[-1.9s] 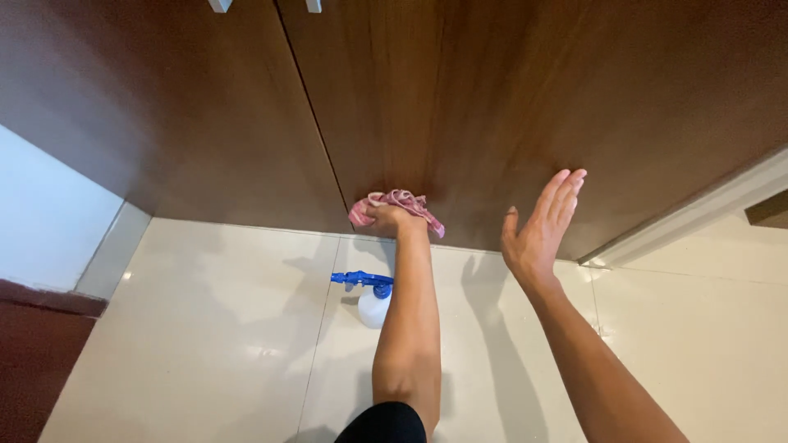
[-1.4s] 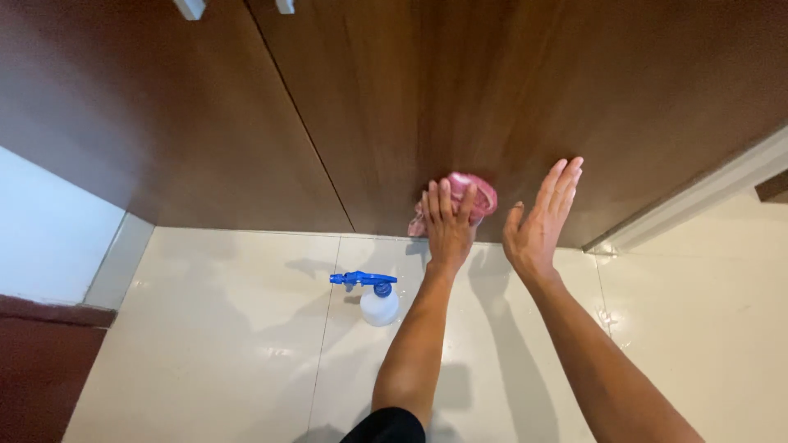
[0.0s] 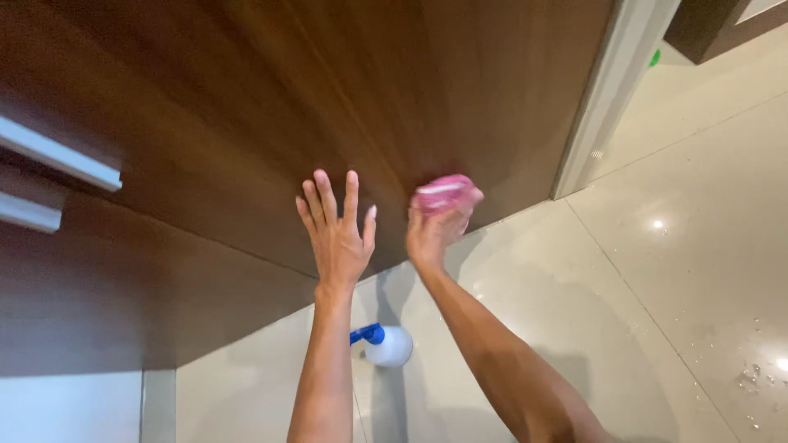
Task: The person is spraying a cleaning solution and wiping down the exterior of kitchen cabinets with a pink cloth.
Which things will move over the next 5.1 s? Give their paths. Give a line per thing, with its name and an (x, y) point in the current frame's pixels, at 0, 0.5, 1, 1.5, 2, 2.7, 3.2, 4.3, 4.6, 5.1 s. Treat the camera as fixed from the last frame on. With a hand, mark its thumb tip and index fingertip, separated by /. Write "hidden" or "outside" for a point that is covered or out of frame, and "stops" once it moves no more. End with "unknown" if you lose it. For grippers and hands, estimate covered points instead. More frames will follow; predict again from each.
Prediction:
pink striped cloth: (445, 197) (485, 160) (530, 142) (508, 214) (537, 164) (471, 200) (516, 207) (368, 202) (294, 215) (169, 262)
left hand: (373, 211)/(351, 175) (380, 202)/(343, 176) (377, 200)/(337, 175) (384, 203)/(345, 177) (376, 199)/(335, 173) (376, 202)/(339, 175) (381, 200)/(346, 177) (305, 254)/(315, 233) (305, 248)/(279, 232) (148, 262)/(154, 265)
right hand: (416, 199)/(475, 193) (480, 147)/(531, 150) (523, 127)/(574, 131) (520, 193)/(516, 194) (520, 155)/(568, 149) (474, 183)/(501, 203) (545, 188)/(513, 193) (380, 211)/(380, 202) (353, 240)/(336, 203) (312, 341)/(306, 317)

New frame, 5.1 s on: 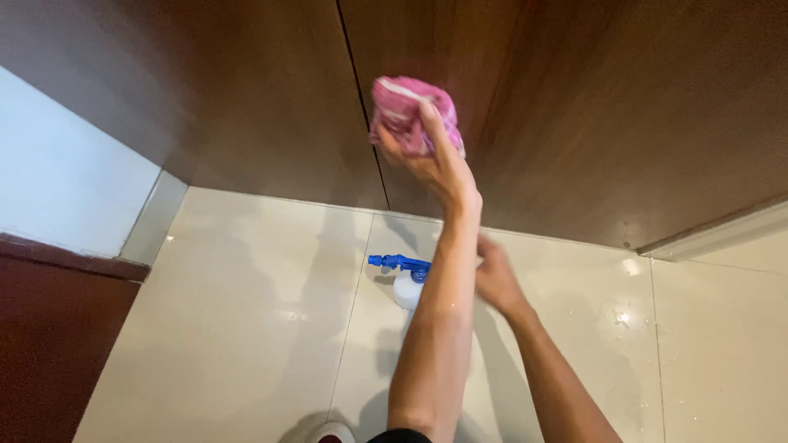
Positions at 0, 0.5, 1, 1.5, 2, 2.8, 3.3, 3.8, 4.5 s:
pink striped cloth: (416, 114) (432, 104) (426, 160) (435, 198) (463, 207) (550, 213) (561, 165) (570, 206) (625, 199)
white spray bottle with blue trigger: (409, 282) (465, 261) (556, 259) (544, 281) (545, 281) (586, 289) (600, 287) (585, 292) (589, 293)
left hand: (425, 104)/(379, 109) (453, 87)/(382, 112) (456, 154)/(389, 154) (428, 184)/(430, 193) (496, 208)/(435, 197) (508, 206)/(546, 198) (583, 168)/(521, 167) (569, 230)/(612, 221) (620, 225)/(672, 208)
right hand: (458, 254)/(456, 231) (472, 261)/(476, 243) (568, 250)/(590, 241) (561, 260)/(577, 252) (569, 264)/(582, 255) (631, 261)/(644, 261) (641, 260)/(652, 259) (666, 268)/(677, 269) (659, 280)/(686, 277)

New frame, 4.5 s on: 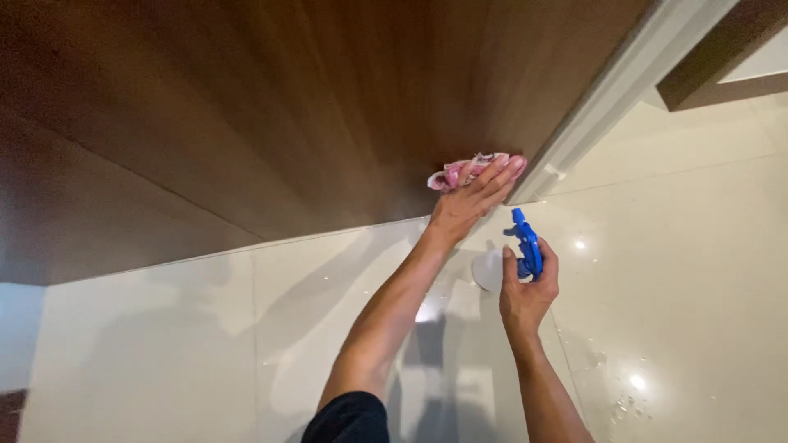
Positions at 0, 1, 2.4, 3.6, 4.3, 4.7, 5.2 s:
pink striped cloth: (474, 171) (182, 33) outside hidden outside outside outside
white spray bottle with blue trigger: (506, 260) (229, 186) outside outside outside outside outside
left hand: (479, 197)/(515, 170) (261, 69)/outside outside unknown
right hand: (508, 249)/(533, 238) (151, 17)/outside outside outside outside outside outside

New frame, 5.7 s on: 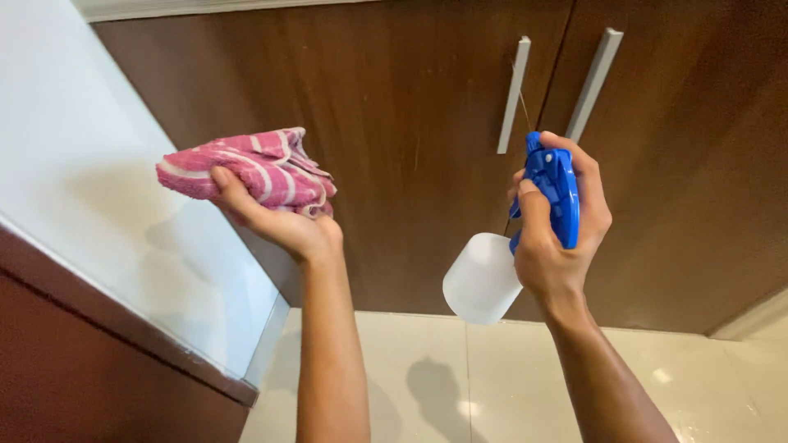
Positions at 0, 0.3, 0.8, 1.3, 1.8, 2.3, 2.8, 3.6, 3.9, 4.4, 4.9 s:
pink striped cloth: (255, 172) (262, 172) (249, 176) (203, 184) (209, 172) (237, 165) (264, 161) (285, 153) (313, 143) (333, 146) (334, 145)
white spray bottle with blue trigger: (505, 249) (494, 248) (437, 280) (420, 297) (410, 300) (429, 286) (436, 277) (474, 283) (472, 301) (478, 343) (467, 335)
left hand: (214, 179)/(210, 155) (229, 172)/(228, 151) (210, 172)/(206, 153) (147, 186)/(159, 164) (178, 167)/(186, 161) (279, 153)/(184, 151) (318, 166)/(224, 151) (337, 166)/(243, 134) (364, 157)/(277, 128) (382, 162)/(295, 126) (380, 155)/(298, 124)
right hand: (532, 185)/(547, 142) (532, 183)/(543, 145) (454, 214)/(471, 164) (411, 243)/(428, 180) (404, 231)/(420, 189) (430, 220)/(448, 182) (438, 211)/(463, 173) (493, 218)/(521, 193) (489, 239)/(512, 217) (477, 288)/(495, 269) (464, 321)/(481, 290)

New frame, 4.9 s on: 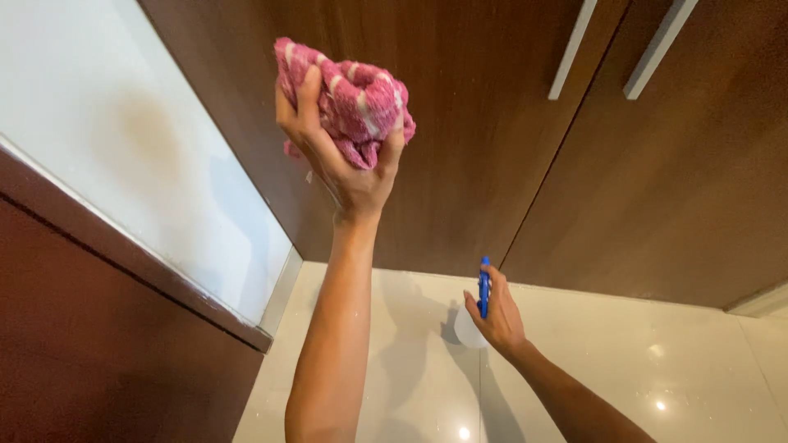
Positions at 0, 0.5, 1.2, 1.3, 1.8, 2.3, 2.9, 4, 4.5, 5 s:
pink striped cloth: (350, 105) (331, 105) outside outside outside outside outside (526, 16) (521, 27) (512, 60)
white spray bottle with blue trigger: (474, 314) (490, 315) stops
left hand: (401, 119)/(309, 76) (382, 118)/(298, 81) outside outside outside outside outside (584, 18)/outside (569, 46)/outside (551, 74)/(546, 31)
right hand: (468, 295)/(488, 265) (467, 338)/(490, 277) (458, 66)/outside (451, 61)/outside (468, 65)/outside (467, 62)/outside (477, 63)/outside (557, 105)/(627, 33) (575, 102)/(628, 37) (581, 102)/(635, 40)

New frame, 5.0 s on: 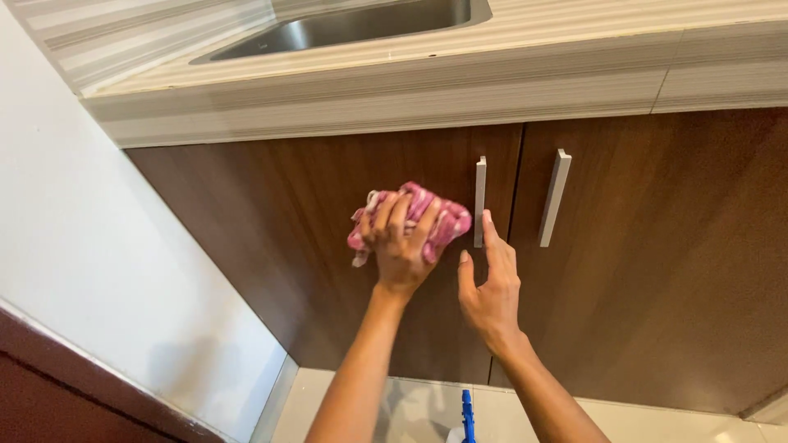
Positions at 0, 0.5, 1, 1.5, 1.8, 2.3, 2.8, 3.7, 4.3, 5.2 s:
pink striped cloth: (411, 221) (410, 235) (412, 190) (471, 150) (473, 172) (463, 172) (455, 179) (426, 178) (424, 209) (399, 243)
left hand: (447, 227)/(431, 202) (444, 239)/(434, 217) (459, 196)/(444, 170) (518, 161)/(525, 143) (521, 197)/(520, 172) (506, 211)/(510, 186) (500, 221)/(506, 197) (463, 183)/(440, 148) (464, 214)/(437, 185) (440, 256)/(417, 226)
right hand: (465, 255)/(489, 213) (477, 259)/(496, 224) (471, 265)/(490, 225) (471, 272)/(503, 235) (450, 285)/(483, 245) (450, 294)/(479, 251) (450, 296)/(479, 253) (455, 290)/(485, 247) (450, 294)/(483, 247) (451, 286)/(482, 246)

